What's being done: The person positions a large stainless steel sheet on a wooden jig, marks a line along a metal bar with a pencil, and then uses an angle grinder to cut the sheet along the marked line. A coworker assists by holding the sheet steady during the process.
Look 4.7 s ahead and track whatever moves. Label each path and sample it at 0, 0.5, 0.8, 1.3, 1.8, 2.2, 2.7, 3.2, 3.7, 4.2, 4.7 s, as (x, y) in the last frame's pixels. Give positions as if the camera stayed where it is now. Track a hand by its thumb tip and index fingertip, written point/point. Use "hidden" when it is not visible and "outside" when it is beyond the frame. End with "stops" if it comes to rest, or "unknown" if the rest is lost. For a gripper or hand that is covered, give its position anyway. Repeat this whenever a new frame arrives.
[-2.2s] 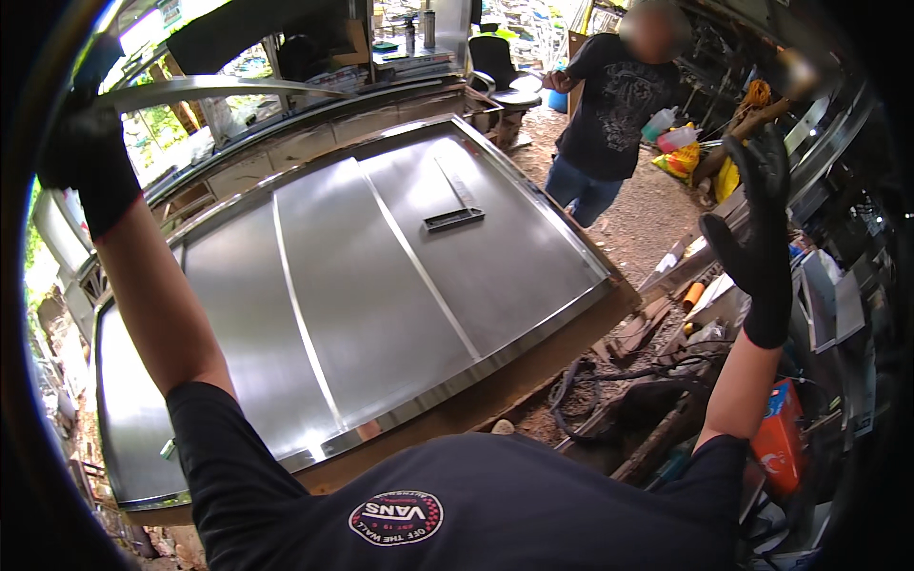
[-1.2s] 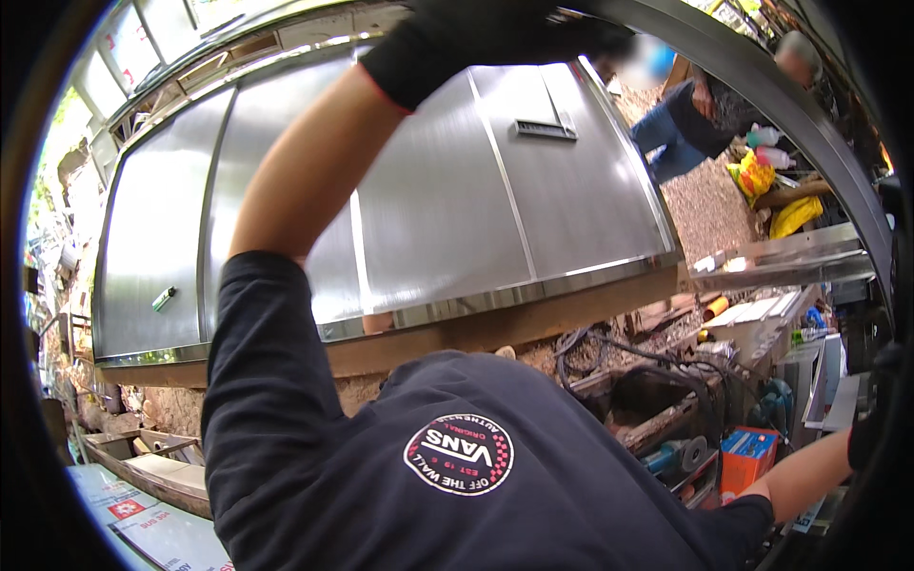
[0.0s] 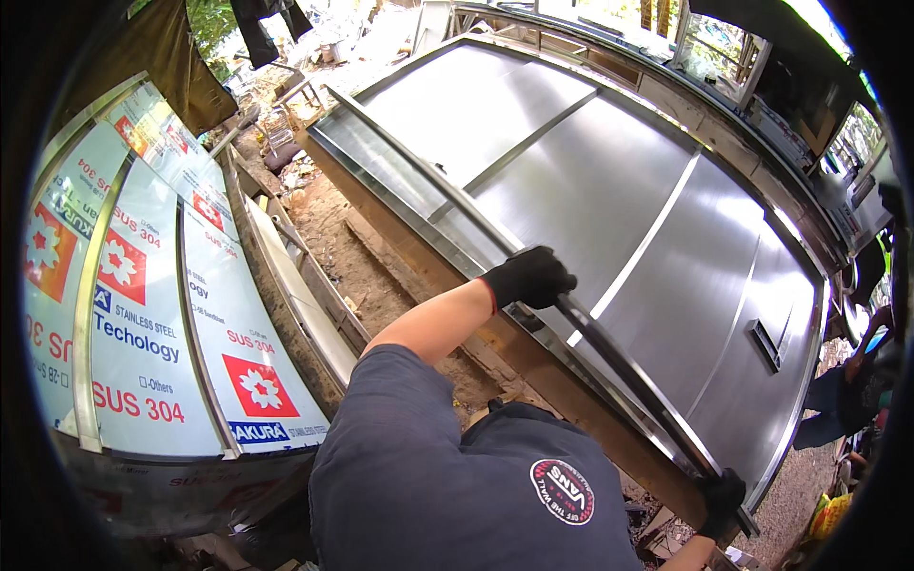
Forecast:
long stainless steel square bar: (550, 293) (583, 342) (626, 389) (652, 392) (648, 400) (648, 402) (664, 407) (726, 464) (697, 417) (727, 481) (727, 481)
left hand: (554, 291)/(553, 288) (501, 286)/(496, 267) (508, 276)/(514, 267) (548, 314)/(541, 288) (536, 309)/(539, 292) (537, 327)/(535, 299) (559, 313)/(575, 291) (724, 336)/(736, 376) (636, 329)/(677, 351) (584, 304)/(635, 331) (600, 238)/(596, 258)
right hand: (698, 476)/(718, 481) (655, 455)/(672, 455) (650, 440)/(666, 445) (664, 425)/(667, 424) (660, 429)/(661, 427) (654, 431)/(660, 429) (657, 435)/(670, 423) (685, 469)/(698, 467) (677, 469)/(684, 463) (708, 403)/(695, 393) (737, 388)/(731, 373)

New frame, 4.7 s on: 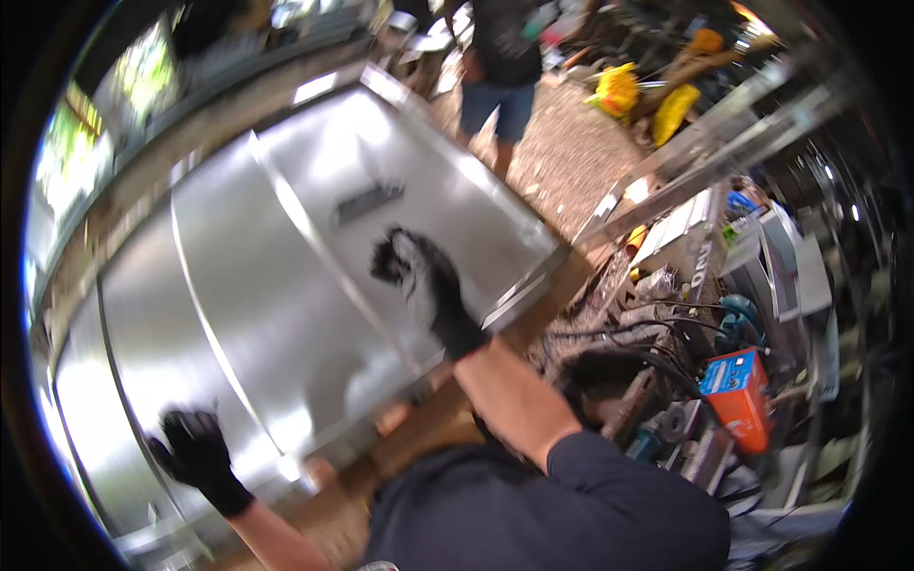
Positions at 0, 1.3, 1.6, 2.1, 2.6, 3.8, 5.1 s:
long stainless steel square bar: (321, 440) (321, 440) (321, 440) (321, 440) (321, 440) (373, 391) (360, 412)
teal and grey angle grinder: (654, 438) (654, 438) (654, 438) (664, 389) (656, 324) (670, 344) (639, 315)
left hand: (193, 437)/(210, 446) (548, 387)/(556, 379) (579, 457)/(591, 444) (615, 447)/(624, 432) (602, 380)/(616, 392) (525, 306)/(518, 287) (506, 313)/(508, 305)
right hand: (384, 293)/(368, 289) (632, 466)/(650, 457) (628, 447)/(649, 441) (660, 395)/(667, 388) (669, 335)/(643, 315) (665, 358)/(666, 338) (631, 350)/(651, 299)

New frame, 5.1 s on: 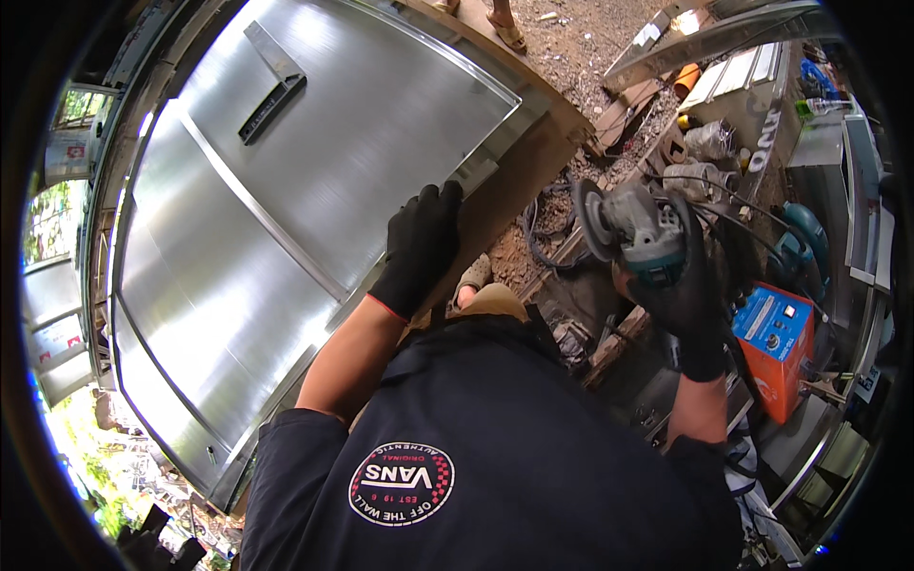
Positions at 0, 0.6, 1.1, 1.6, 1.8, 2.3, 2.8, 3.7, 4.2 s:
long stainless steel square bar: (314, 347) (314, 356) (322, 344) (327, 338) (327, 340) (317, 340) (443, 208) (355, 312) (348, 313)
teal and grey angle grinder: (640, 236) (565, 186) (577, 188) (572, 182) (558, 177) (582, 187) (568, 181) (583, 202) (569, 205)
left hand: (447, 210)/(450, 198) (453, 219)/(460, 201) (453, 220)/(457, 206) (447, 219)/(455, 204) (447, 220)/(456, 206) (442, 218)/(449, 196) (443, 227)/(444, 202) (437, 225)/(449, 196) (415, 213)/(430, 187)
right hand: (631, 277)/(674, 196) (608, 228)/(582, 134) (603, 229)/(598, 141) (615, 219)/(596, 132) (608, 214)/(580, 126) (620, 224)/(600, 135) (603, 220)/(599, 131) (590, 242)/(622, 161) (576, 243)/(613, 166)

